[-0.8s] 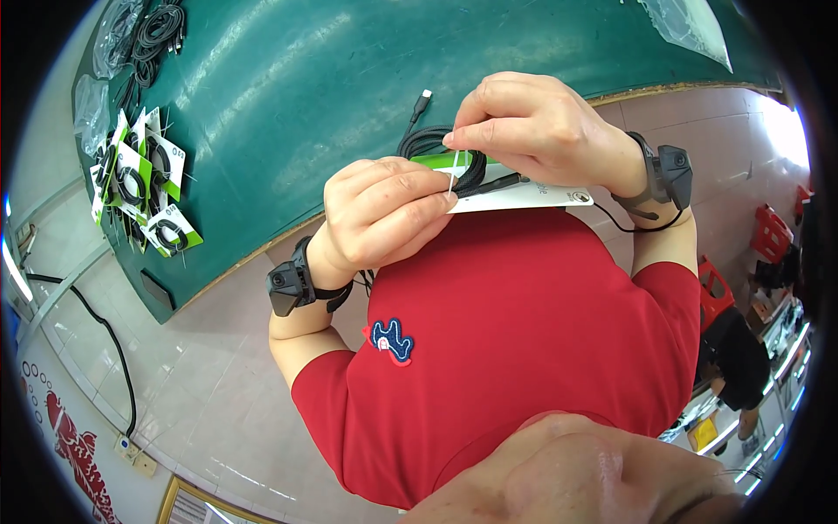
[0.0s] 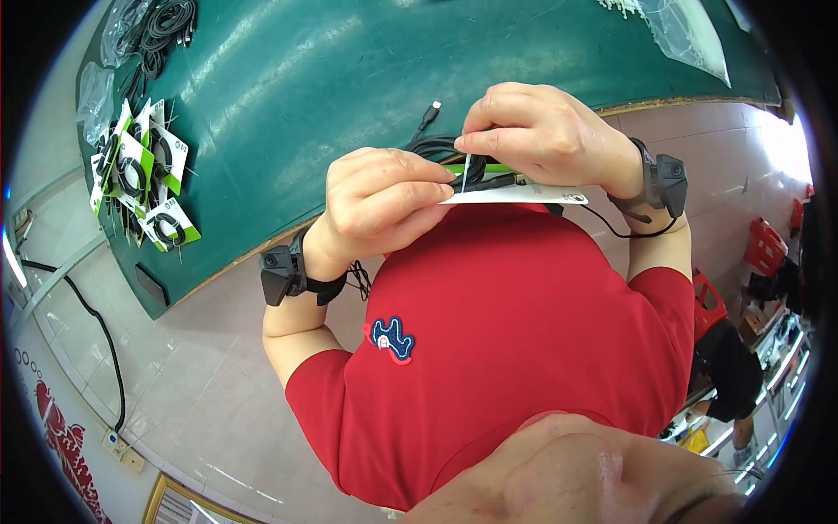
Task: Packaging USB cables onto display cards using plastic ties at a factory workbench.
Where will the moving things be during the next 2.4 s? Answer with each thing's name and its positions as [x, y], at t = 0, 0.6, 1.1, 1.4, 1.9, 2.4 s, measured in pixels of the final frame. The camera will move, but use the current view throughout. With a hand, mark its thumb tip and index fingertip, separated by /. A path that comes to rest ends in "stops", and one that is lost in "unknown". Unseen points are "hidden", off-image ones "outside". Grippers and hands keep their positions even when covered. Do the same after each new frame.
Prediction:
coiled black USB cable: [448, 159] [453, 167] [455, 169] [456, 172] [460, 173] hidden
white plastic zip tie: [466, 170] [470, 181] [466, 181] [466, 178] [466, 178] [466, 150]
left hand: [441, 197]/[439, 193] [441, 205]/[441, 202] [447, 199]/[443, 194] [447, 200]/[444, 193] [449, 200]/[442, 190] [450, 182]/[439, 169]

